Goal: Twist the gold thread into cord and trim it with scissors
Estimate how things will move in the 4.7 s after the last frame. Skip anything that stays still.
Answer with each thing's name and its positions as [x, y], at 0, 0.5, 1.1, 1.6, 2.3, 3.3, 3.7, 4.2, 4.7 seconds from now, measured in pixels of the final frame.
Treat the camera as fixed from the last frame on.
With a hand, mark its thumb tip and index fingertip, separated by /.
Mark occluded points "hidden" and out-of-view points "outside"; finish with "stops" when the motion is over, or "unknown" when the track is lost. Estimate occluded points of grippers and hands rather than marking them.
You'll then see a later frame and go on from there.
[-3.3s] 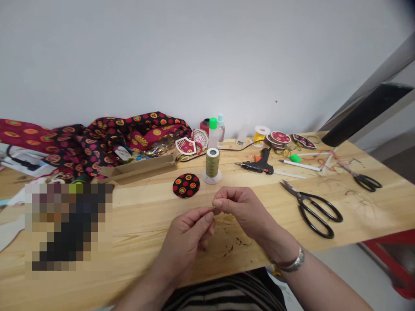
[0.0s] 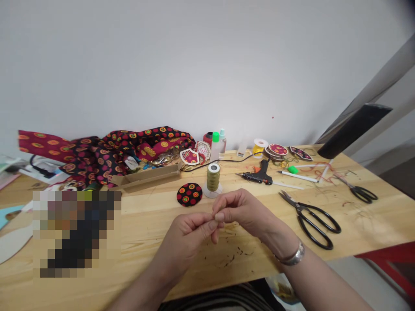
gold thread bundle: [216, 221] [215, 210] [220, 213] [211, 224] [208, 210] [205, 209] [207, 225] [210, 225] [208, 217]
left hand: [220, 220]/[219, 241] [217, 215]/[224, 221] [209, 209]/[212, 190] [216, 213]/[222, 208] [200, 200]/[200, 199] [172, 198]/[168, 188] [210, 228]/[219, 204] [203, 232]/[218, 223] [195, 225]/[202, 220]
right hand: [216, 220]/[216, 219] [215, 203]/[217, 206] [216, 198]/[219, 205] [210, 206]/[209, 209] [203, 209]/[204, 222] [219, 212]/[221, 223] [214, 223]/[214, 236] [214, 224]/[210, 234] [226, 215]/[222, 222]

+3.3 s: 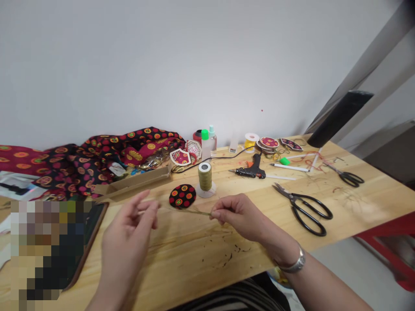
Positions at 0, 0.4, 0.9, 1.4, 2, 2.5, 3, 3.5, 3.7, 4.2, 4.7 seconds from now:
gold thread bundle: [198, 212] [200, 228] [205, 228] [202, 220] [202, 222] [200, 225] [202, 224] [194, 222] [198, 223] [208, 231] [198, 221]
left hand: [161, 205]/[157, 194] [204, 231]/[211, 205] [198, 235]/[212, 224] [189, 230]/[195, 223] [190, 228]/[198, 223] [193, 232]/[203, 227] [193, 231]/[202, 227] [160, 220]/[171, 198] [195, 227]/[205, 205] [201, 236]/[214, 230] [199, 227]/[202, 239]
right hand: [212, 214]/[216, 225] [208, 225]/[208, 239] [208, 226]/[205, 237] [221, 215]/[217, 223] [216, 218]/[205, 204] [206, 222]/[201, 225] [214, 215]/[211, 222] [215, 220]/[211, 230] [215, 223]/[211, 234] [215, 225]/[213, 235] [222, 205]/[212, 202]

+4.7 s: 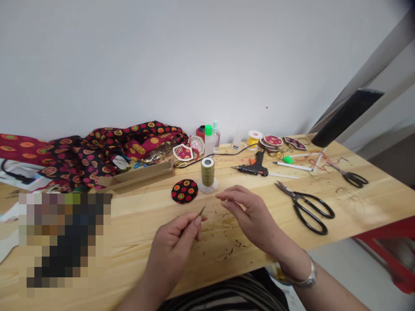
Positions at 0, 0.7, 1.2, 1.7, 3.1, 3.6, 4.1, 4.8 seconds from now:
gold thread bundle: [200, 214] [187, 219] [185, 217] [184, 209] [187, 214] [179, 217] [183, 219] [185, 221]
large black scissors: [303, 204] [303, 201] [296, 208] [227, 242] [232, 232] [276, 240] [297, 201] [303, 207]
left hand: [201, 221]/[204, 232] [189, 207]/[192, 207] [186, 210]/[190, 210] [185, 210]/[190, 210] [188, 213]/[193, 217] [180, 208]/[181, 207] [183, 207]/[186, 207] [185, 211]/[187, 213]
right hand: [225, 200]/[215, 196] [306, 207]/[302, 200] [295, 217]/[291, 206] [228, 235]/[216, 256] [221, 239]/[232, 250] [282, 246]/[265, 237] [284, 194]/[280, 194] [216, 205]/[213, 211]

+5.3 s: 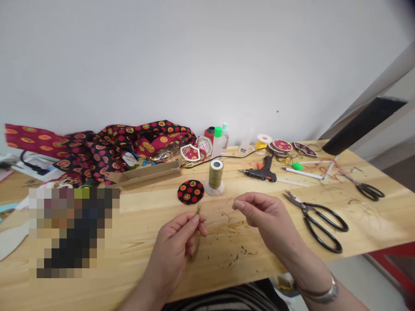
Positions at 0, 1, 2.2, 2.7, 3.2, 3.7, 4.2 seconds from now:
gold thread bundle: [198, 220] [189, 224] [202, 222] [208, 224] [201, 223] stops
left hand: [202, 216]/[206, 220] [187, 211]/[187, 213] [207, 223]/[212, 227] [210, 229]/[216, 236] [206, 220]/[211, 221] [206, 217]/[213, 221] [205, 216]/[209, 221]
right hand: [234, 202]/[235, 208] [236, 213]/[241, 225] [217, 213]/[216, 227] [227, 207]/[226, 213] [228, 205]/[230, 213] [210, 241]/[205, 255] [211, 244]/[205, 255]

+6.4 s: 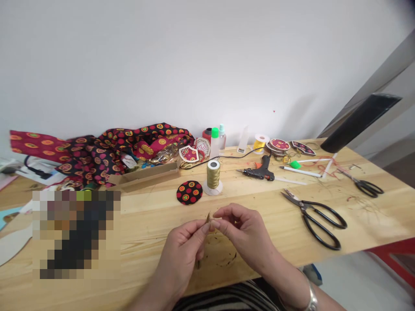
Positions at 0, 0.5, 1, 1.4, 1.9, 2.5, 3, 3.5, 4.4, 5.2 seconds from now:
gold thread bundle: [208, 223] [210, 222] [209, 223] [213, 230] [215, 236] [217, 224] [229, 212] [227, 221] [209, 221] [181, 206]
left hand: [213, 223]/[217, 226] [215, 226]/[219, 232] [213, 225]/[213, 237] [215, 229]/[214, 247] [218, 235]/[224, 247] [215, 231]/[219, 244] [207, 228]/[216, 227] [211, 229]/[215, 198] [205, 214]/[210, 210] [152, 206]/[153, 207]
right hand: [213, 221]/[213, 219] [213, 219]/[215, 226] [217, 210]/[214, 219] [212, 227]/[206, 226] [214, 234]/[215, 234] [221, 214]/[224, 217] [247, 192]/[251, 198] [224, 208]/[223, 216] [211, 207]/[194, 200] [223, 201]/[222, 209]

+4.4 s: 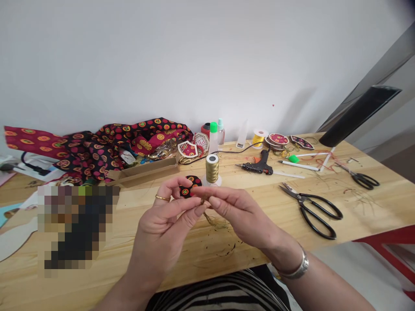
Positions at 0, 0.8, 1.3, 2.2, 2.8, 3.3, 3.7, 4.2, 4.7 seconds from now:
gold thread bundle: [207, 212] [180, 199] [198, 205] [201, 213] [199, 214] [198, 212] [198, 210] [194, 211] [197, 215]
large black scissors: [309, 206] [309, 206] [309, 206] [309, 206] [302, 200] [308, 206] [304, 209] [276, 223] [225, 248]
left hand: [203, 206]/[208, 202] [151, 200]/[152, 200] [158, 215]/[161, 195] [204, 220]/[214, 207] [206, 213]/[208, 227] [205, 212]/[207, 215] [203, 211]/[208, 215] [200, 212]/[204, 217] [204, 217]/[211, 221]
right hand: [209, 199]/[192, 192] [222, 194]/[220, 202] [216, 204]/[214, 213] [215, 211]/[210, 220] [295, 198]/[296, 197] [311, 210]/[310, 204] [305, 215]/[303, 202] unknown

